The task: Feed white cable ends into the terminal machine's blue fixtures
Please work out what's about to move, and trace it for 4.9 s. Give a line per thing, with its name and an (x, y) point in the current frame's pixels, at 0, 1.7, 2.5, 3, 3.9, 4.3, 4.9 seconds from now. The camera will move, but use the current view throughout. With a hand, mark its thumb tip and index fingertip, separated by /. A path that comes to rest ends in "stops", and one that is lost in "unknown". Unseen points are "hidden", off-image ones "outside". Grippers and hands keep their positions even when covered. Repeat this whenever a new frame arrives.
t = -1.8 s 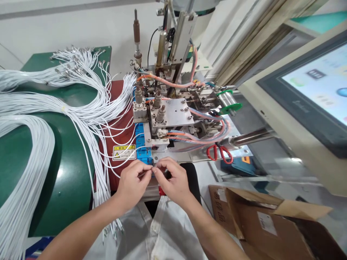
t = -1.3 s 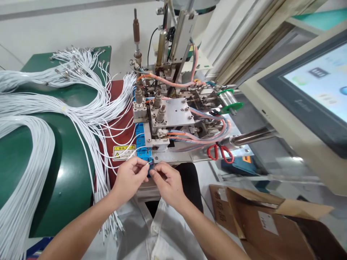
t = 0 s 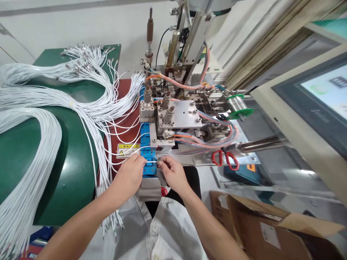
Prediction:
white cable: (149, 162) (142, 148) stops
white cable: hidden hidden hidden (134, 178) (149, 180) (154, 168) (154, 164)
right hand: (160, 162)/(160, 166) (182, 159)/(178, 170) (110, 198)/(109, 175) (145, 189)/(137, 181) (169, 185)/(163, 179) (163, 167)/(159, 172) (160, 165)/(157, 168)

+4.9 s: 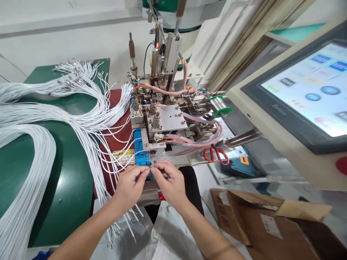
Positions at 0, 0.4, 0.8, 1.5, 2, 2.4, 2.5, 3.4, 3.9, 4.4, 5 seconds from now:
white cable: (149, 168) (147, 168) (147, 171) (147, 169) (146, 166) (144, 166) (144, 166) (137, 153) stops
white cable: hidden hidden hidden hidden hidden hidden hidden hidden (128, 205) (151, 179) (153, 173)
left hand: (147, 171)/(151, 171) (145, 170)/(148, 170) (145, 173)/(149, 173) (145, 172)/(148, 172) (139, 169)/(145, 168) (134, 169)/(141, 168) (134, 169)/(141, 169) (135, 166)/(134, 151) (132, 203)/(130, 203) (151, 180)/(153, 174) (153, 175)/(158, 177)
right hand: (153, 168)/(151, 171) (151, 167)/(149, 171) (153, 169)/(152, 174) (153, 168)/(151, 170) (157, 166)/(155, 169) (156, 165)/(154, 169) (156, 164)/(154, 169) (165, 156)/(164, 167) (176, 159)/(173, 171) (163, 176)/(161, 177) (159, 173)/(157, 177)

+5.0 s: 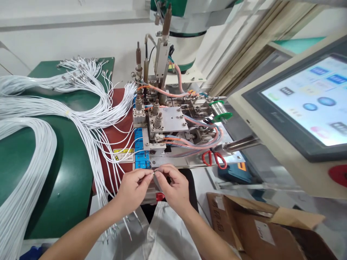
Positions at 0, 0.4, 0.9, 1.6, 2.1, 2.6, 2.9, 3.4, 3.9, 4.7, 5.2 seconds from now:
white cable: (152, 172) (150, 171) (150, 169) (149, 172) (147, 168) (147, 169) (145, 166) (143, 165) (144, 164) (137, 152) (137, 152)
white cable: hidden hidden hidden hidden hidden hidden hidden hidden hidden (130, 206) (155, 174)
left hand: (152, 174)/(156, 176) (149, 173)/(152, 178) (149, 172)/(153, 174) (148, 175)/(152, 178) (147, 171)/(149, 175) (144, 173)/(150, 167) (140, 169)/(146, 167) (137, 165)/(141, 166) (136, 166)/(141, 167) (129, 201)/(127, 208) (153, 176)/(157, 167)
right hand: (158, 172)/(156, 176) (155, 170)/(154, 176) (156, 169)/(155, 170) (155, 172)/(154, 176) (153, 171)/(152, 177) (154, 169)/(152, 172) (155, 165)/(153, 168) (154, 164)/(154, 169) (153, 158)/(155, 169) (169, 161)/(166, 171) (161, 174)/(157, 175)

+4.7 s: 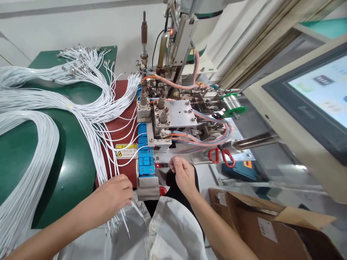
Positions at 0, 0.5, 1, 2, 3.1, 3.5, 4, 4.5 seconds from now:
white cable: (133, 202) (160, 171) (160, 172) (157, 168) (154, 168) (154, 166) (152, 165) (147, 161)
left hand: (132, 198)/(130, 204) (157, 174)/(162, 164) (161, 174)/(163, 176) (156, 170)/(159, 172) (151, 171)/(154, 175) (151, 168)/(155, 166) (147, 167)/(151, 160) (140, 162)/(143, 164)
right hand: (175, 158)/(171, 167) (166, 172)/(162, 172) (167, 169)/(163, 173) (161, 167)/(159, 171) (158, 168)/(159, 175) (159, 165)/(158, 167) (161, 163)/(159, 167) (158, 161)/(156, 165)

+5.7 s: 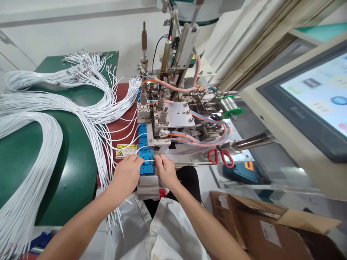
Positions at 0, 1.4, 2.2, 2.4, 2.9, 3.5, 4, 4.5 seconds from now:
white cable: (147, 160) (140, 148) stops
white cable: hidden (154, 169) (153, 165) (152, 164) (150, 165) (151, 164) (151, 164) (147, 160)
left hand: (138, 164)/(144, 164) (156, 170)/(159, 168) (151, 166)/(153, 167) (151, 165)/(154, 166) (150, 166)/(152, 168) (150, 165)/(151, 167) (149, 165)/(152, 164) (140, 163)/(144, 164)
right hand: (156, 155)/(159, 166) (162, 166)/(160, 170) (157, 163)/(155, 166) (157, 163)/(155, 165) (155, 164)/(154, 168) (157, 165)/(156, 172) (156, 163)/(155, 168) (157, 160)/(156, 165)

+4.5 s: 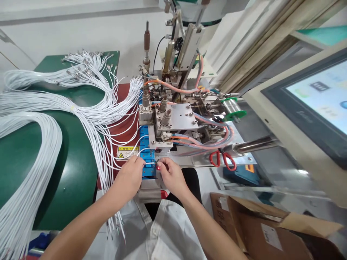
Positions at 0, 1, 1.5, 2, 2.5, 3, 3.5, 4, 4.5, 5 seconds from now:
left hand: (141, 166)/(146, 167) (141, 165)/(146, 167) (142, 166)/(146, 168) (141, 166)/(146, 168) (146, 167)/(151, 163) (150, 167)/(153, 169) (150, 165)/(150, 164) (150, 167)/(152, 160) (141, 163)/(147, 163) (141, 164)/(146, 166)

